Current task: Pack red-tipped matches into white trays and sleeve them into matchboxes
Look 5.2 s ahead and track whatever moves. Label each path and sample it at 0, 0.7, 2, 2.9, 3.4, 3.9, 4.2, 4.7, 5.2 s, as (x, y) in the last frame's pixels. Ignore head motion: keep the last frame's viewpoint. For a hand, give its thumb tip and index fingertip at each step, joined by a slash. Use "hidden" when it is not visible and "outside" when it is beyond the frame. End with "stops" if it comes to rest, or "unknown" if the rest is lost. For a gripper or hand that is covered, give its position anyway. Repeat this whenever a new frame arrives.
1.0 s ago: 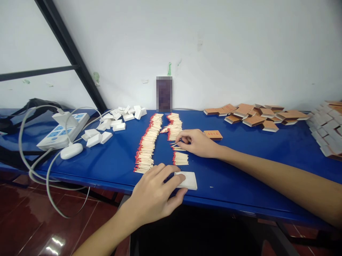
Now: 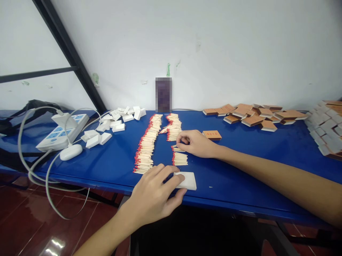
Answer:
red-tipped match: hidden hidden (173, 142) (174, 144) (177, 147) hidden hidden hidden hidden
right hand: (178, 144)/(180, 147) (181, 147)/(181, 150) (180, 141)/(176, 144) (179, 143)/(176, 145) (182, 145)/(178, 148) (181, 141)/(173, 141) (181, 141)/(173, 142) (181, 141)/(172, 142) (181, 141)/(175, 143)

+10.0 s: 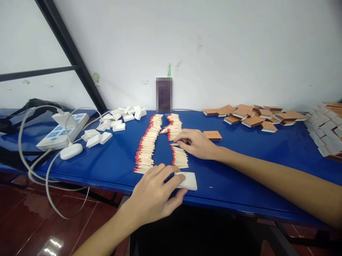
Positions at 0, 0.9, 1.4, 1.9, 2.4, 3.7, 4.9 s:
left hand: (182, 187)/(184, 180) (183, 187)/(185, 180) (183, 187)/(184, 180) (182, 188)/(184, 181) (182, 188)/(184, 181) (183, 196)/(182, 187) (179, 185)/(180, 180)
right hand: (179, 141)/(175, 144) (180, 141)/(172, 142) (180, 142)/(172, 141) (180, 142)/(172, 142) (179, 141)/(176, 145) (181, 175)/(168, 144) unknown

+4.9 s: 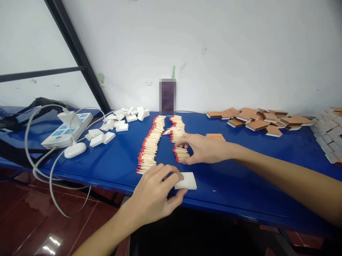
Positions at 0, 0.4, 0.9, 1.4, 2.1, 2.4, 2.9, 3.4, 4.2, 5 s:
bunch of red-tipped matches: hidden (182, 155) (184, 155) (184, 155) (183, 155) (183, 155) (182, 155) (183, 152) (181, 176) (184, 177)
left hand: (182, 187)/(183, 182) (182, 188)/(183, 182) (182, 187)/(183, 181) (182, 187)/(183, 182) (183, 186)/(183, 182) (183, 187)/(183, 182) (183, 186)/(182, 183) (182, 183)/(184, 173) (181, 184)/(177, 175) (181, 184)/(177, 182)

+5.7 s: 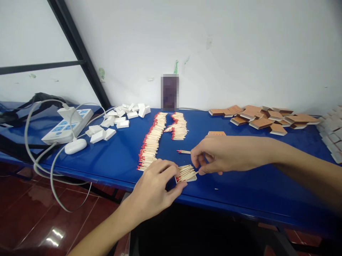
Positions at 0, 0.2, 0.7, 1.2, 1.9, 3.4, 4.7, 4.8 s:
left hand: (183, 182)/(180, 180) (183, 181)/(184, 173) (183, 182)/(191, 168) (183, 182)/(183, 171) (184, 182)/(190, 172) (183, 184)/(194, 175) (183, 184)/(190, 178) (183, 184)/(190, 179)
right hand: (199, 172)/(202, 173) (201, 173)/(207, 176) (195, 179)/(202, 182) (189, 181)/(192, 178) (194, 174)/(197, 175) (191, 171)/(199, 172) (189, 154)/(188, 150) (187, 156)/(187, 153)

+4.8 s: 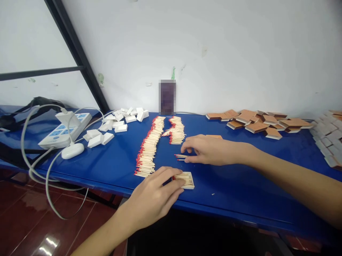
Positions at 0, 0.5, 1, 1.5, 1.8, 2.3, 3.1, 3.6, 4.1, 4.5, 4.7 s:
few red-tipped matches: (181, 157) (184, 161) (185, 162) (178, 183) (180, 182) hidden hidden hidden hidden hidden hidden
left hand: (180, 189)/(187, 184) (178, 188)/(185, 179) (178, 186)/(182, 160) (180, 186)/(181, 184) (179, 186)/(182, 182) (179, 188)/(184, 183) (178, 188)/(186, 184) (178, 188)/(184, 183) stops
right hand: (184, 161)/(185, 157) (187, 163)/(192, 163) (192, 165)/(195, 166) (186, 183)/(191, 185) (187, 180)/(193, 185) (194, 175)/(191, 177) (190, 180)/(191, 181) (179, 144)/(179, 146) (178, 144)/(178, 146) (179, 146)/(179, 148) (180, 148)/(180, 149)

